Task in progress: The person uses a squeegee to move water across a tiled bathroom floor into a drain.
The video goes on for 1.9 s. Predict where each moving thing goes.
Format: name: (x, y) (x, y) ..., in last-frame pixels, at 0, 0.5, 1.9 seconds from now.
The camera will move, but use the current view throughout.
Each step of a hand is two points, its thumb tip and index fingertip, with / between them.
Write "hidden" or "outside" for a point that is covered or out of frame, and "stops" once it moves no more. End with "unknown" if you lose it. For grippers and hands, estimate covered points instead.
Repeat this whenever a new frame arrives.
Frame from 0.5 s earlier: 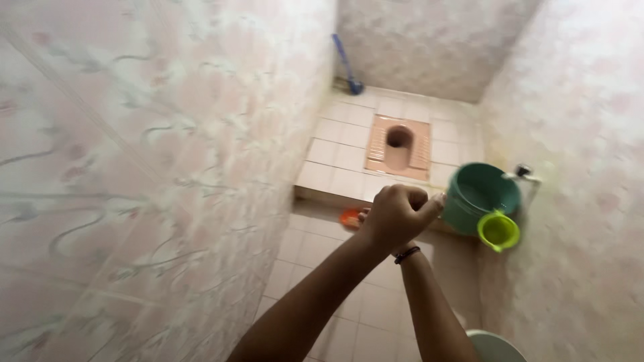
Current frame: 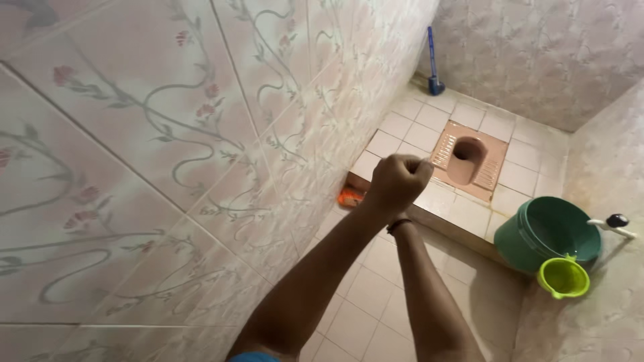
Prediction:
orange scrub brush: (350, 198) (329, 231) (335, 197)
left hand: (429, 163)/(420, 183) (459, 170)/(455, 183) (377, 176)/(371, 189)
right hand: (391, 177)/(374, 170) (378, 190)/(374, 183) (352, 196)/(355, 194)

